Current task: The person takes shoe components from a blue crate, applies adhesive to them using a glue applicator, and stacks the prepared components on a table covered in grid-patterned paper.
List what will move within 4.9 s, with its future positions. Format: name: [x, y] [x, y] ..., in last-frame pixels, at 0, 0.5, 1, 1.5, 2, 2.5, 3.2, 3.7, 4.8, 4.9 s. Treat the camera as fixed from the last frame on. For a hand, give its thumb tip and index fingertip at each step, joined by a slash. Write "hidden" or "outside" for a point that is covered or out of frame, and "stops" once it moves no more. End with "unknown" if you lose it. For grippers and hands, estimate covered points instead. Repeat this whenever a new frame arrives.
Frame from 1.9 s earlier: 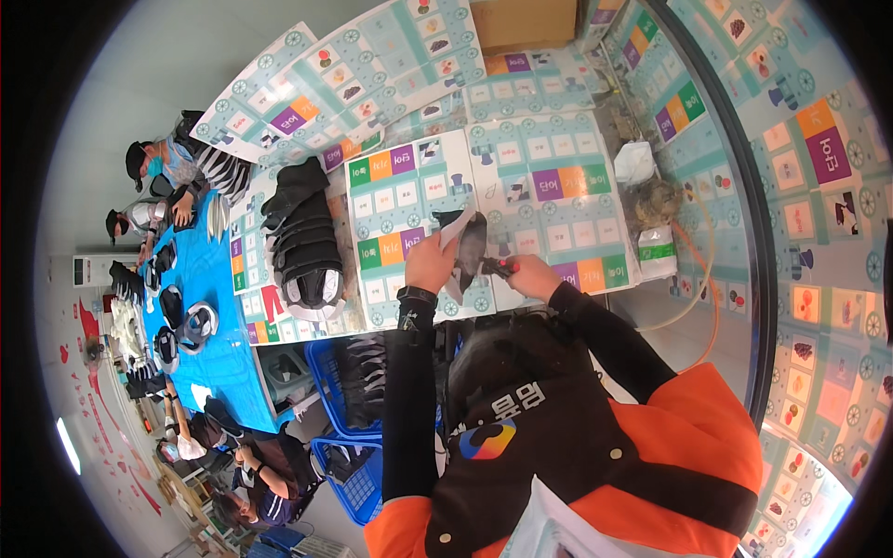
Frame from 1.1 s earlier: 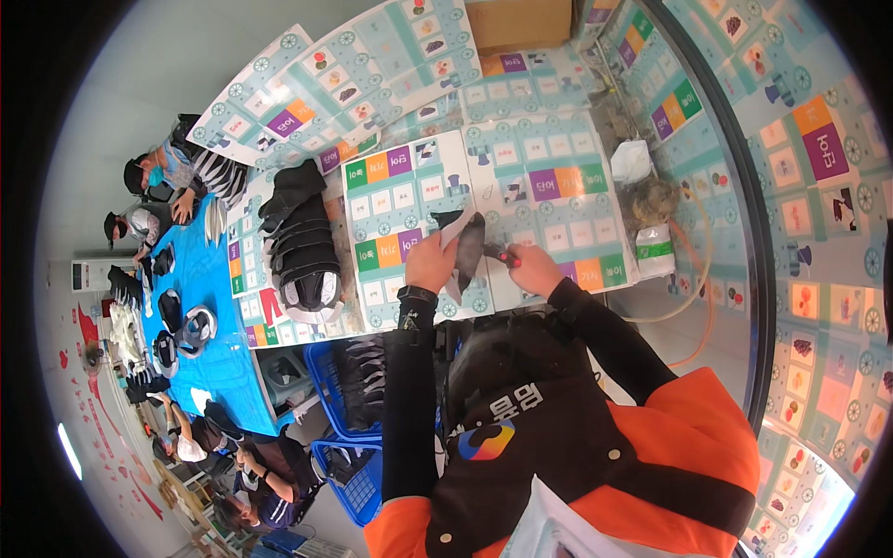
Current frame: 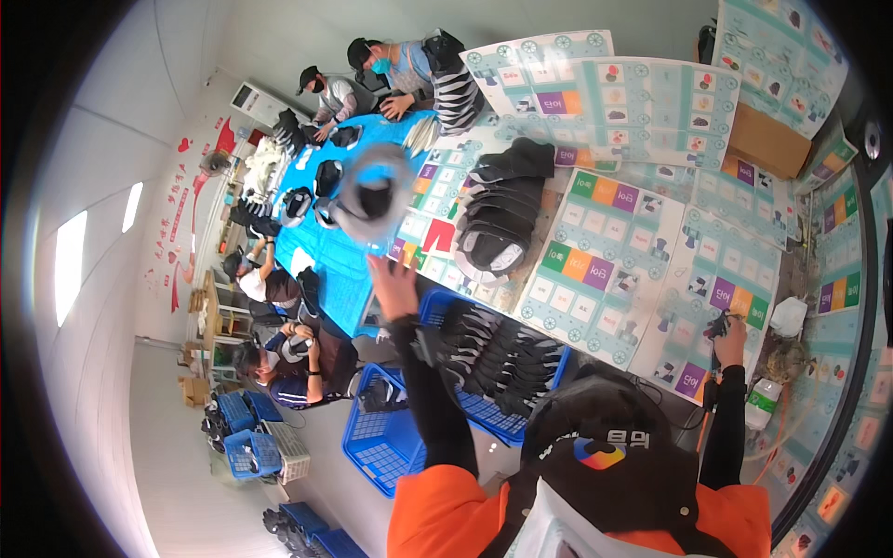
glue spray gun with hose: [719, 328] [720, 322] [715, 324] [718, 328] [718, 328] [718, 328] [718, 328] [722, 325] [671, 324] [671, 326]
black and grey shoe upper: [490, 252] [490, 252] [486, 248] [569, 301] [605, 310] [617, 318] [639, 293] [652, 298] stops
left hand: [392, 263]/[394, 250] [484, 269]/[474, 247] [488, 238]/[489, 234] [535, 291]/[534, 279] [574, 299]/[572, 293] [590, 281]/[589, 289] [615, 281]/[607, 270] [634, 297]/[626, 294] stops
right hand: [720, 335]/[728, 317] [709, 338]/[711, 329] [711, 347]/[711, 338] [602, 297]/[606, 279] [624, 296]/[628, 286] [628, 299]/[629, 274] [674, 313]/[687, 297] [708, 340]/[719, 330] [667, 339]/[665, 333] [667, 339]/[666, 332]

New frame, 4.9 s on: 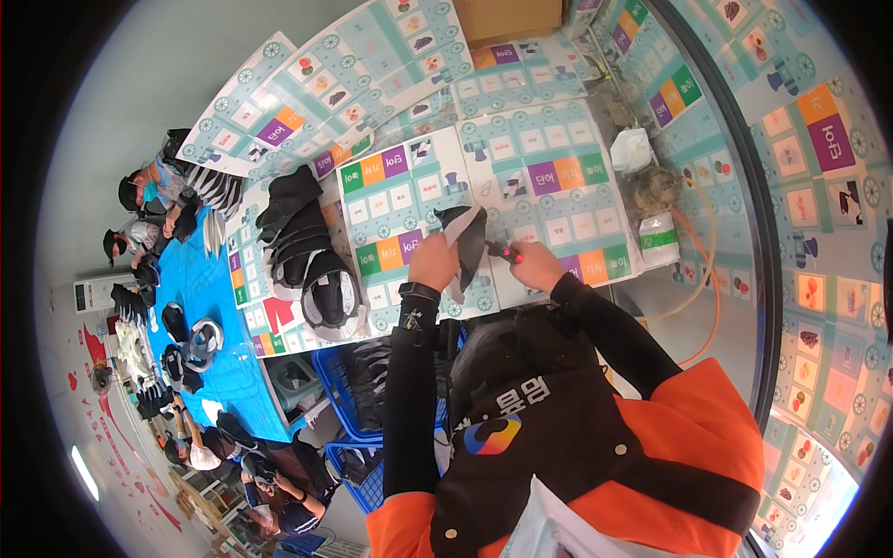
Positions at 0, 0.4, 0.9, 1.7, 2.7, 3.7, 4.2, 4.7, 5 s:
glue spray gun with hose: [505, 252] [502, 256] [496, 252] [498, 263] [501, 251] [507, 245] [536, 235] [546, 209] [523, 264]
black and grey shoe upper: [465, 244] [463, 245] [462, 247] [461, 249] [464, 245] [462, 248] [458, 255] [115, 381] hidden
left hand: [455, 245]/[443, 249] [455, 247]/[443, 251] [452, 250]/[439, 254] [450, 250]/[438, 253] [453, 245]/[441, 249] [454, 247]/[442, 251] [429, 275]/[420, 267] [270, 348]/[269, 335] [417, 327]/[413, 317]
right hand: [515, 262]/[511, 256] [514, 266]/[509, 259] [505, 259]/[503, 257] [508, 271]/[506, 270] [514, 258]/[510, 254] [517, 256]/[517, 253] [542, 246]/[533, 237] [560, 202]/[556, 190] [463, 261]/[453, 256]

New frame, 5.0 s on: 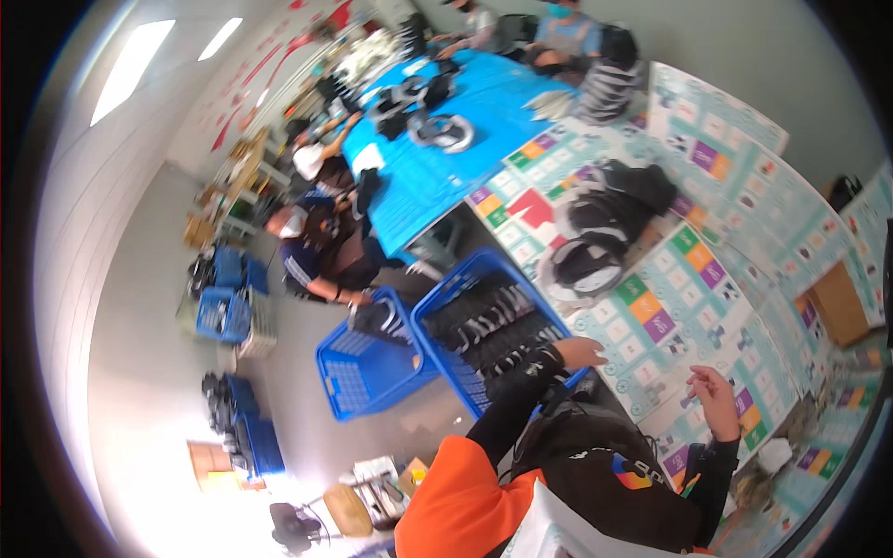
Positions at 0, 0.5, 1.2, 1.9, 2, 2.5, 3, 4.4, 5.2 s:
black and grey shoe upper: [582, 268] [582, 268] [582, 268] [582, 268] [582, 268] [582, 268] [582, 268] [581, 269] [595, 318]
left hand: [600, 364]/[600, 353] [408, 328]/[391, 327] [572, 397]/[573, 383] [424, 370]/[453, 339] [444, 350]/[467, 329] [532, 316]/[544, 333] [568, 341]/[565, 347] [572, 260]/[567, 233] [561, 314]/[559, 296]
right hand: [694, 386]/[692, 376] [581, 483]/[563, 463] [518, 520]/[491, 521] [716, 359]/[642, 342] [722, 355]/[659, 332] [591, 398]/[568, 425] [525, 314]/[529, 367] [564, 320]/[564, 275] [622, 309]/[625, 288]

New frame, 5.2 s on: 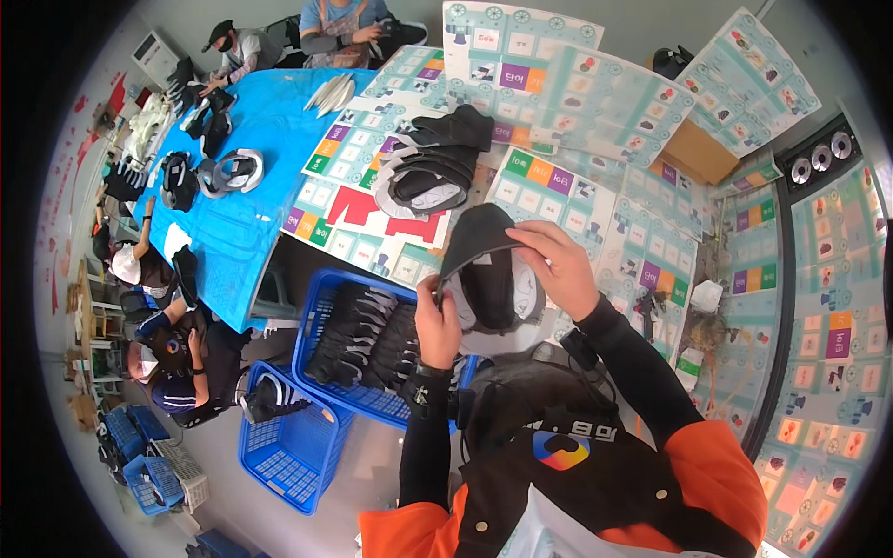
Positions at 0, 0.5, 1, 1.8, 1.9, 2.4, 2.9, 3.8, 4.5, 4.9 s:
glue spray gun with hose: [650, 307] [650, 307] hidden hidden hidden hidden [666, 299] [619, 281] [615, 282] [612, 282]
black and grey shoe upper: [491, 276] [557, 309] [577, 301] [585, 259] [592, 258] [603, 250] [603, 251] stops
left hand: [452, 291]/[440, 274] [515, 296]/[511, 286] [543, 263]/[548, 267] [560, 267]/[551, 246] [568, 259]/[565, 238] [600, 259]/[595, 248] [584, 265]/[589, 249] stops
right hand: [521, 255]/[514, 232] [580, 268]/[578, 257] [607, 258]/[599, 258] [606, 262]/[604, 249] [610, 281]/[617, 261] [643, 313]/[654, 299] [645, 315]/[650, 307] [607, 294]/[604, 293] stops

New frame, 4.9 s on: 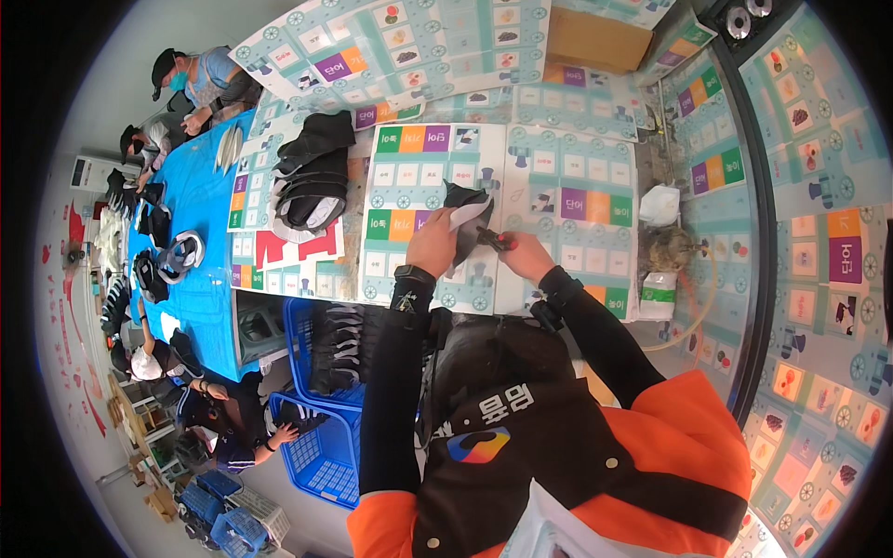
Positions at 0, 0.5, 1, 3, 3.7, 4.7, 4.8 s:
glue spray gun with hose: [497, 240] [495, 247] [502, 245] [561, 225] [552, 226] stops
black and grey shoe upper: [469, 218] [465, 221] [467, 220] [200, 242] hidden hidden hidden
black and grey shoe upper: [308, 211] [308, 211] [308, 211] [308, 211] [306, 205] [371, 313] [376, 314]
left hand: [451, 230]/[453, 210] [446, 236]/[449, 214] [451, 229]/[449, 210] [212, 287]/[207, 286] [336, 172]/[328, 169] [337, 297]/[332, 293] [343, 295]/[343, 294]
right hand: [501, 249]/[501, 243] [501, 259]/[499, 253] [506, 258]/[506, 252] [572, 217]/[570, 211] [587, 244]/[587, 236] [373, 253]/[359, 240] [372, 254]/[361, 242]

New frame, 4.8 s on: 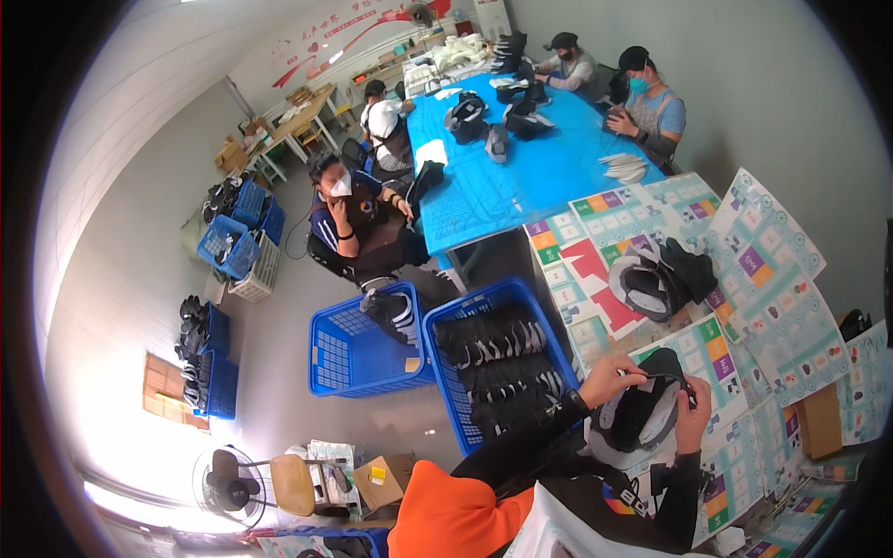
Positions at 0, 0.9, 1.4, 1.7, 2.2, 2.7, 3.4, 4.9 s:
glue spray gun with hose: [702, 482] [702, 482] [702, 482] [702, 482] [698, 483] [695, 478] [684, 467] [678, 467]
black and grey shoe upper: [640, 412] [654, 417] [684, 399] [682, 422] [691, 437] stops
left hand: [642, 377]/[639, 374] [663, 370]/[664, 384] [643, 377]/[648, 339] [681, 406]/[681, 396] [674, 428]/[691, 422] [686, 428]/[691, 424] [689, 430]/[690, 424] [680, 428]/[691, 423]
right hand: [682, 388]/[687, 376] [696, 398]/[691, 392] [728, 409]/[737, 397] [690, 441]/[689, 445] [668, 494]/[691, 495] [675, 484]/[677, 478] [670, 472]/[667, 470] [663, 475]/[662, 471]

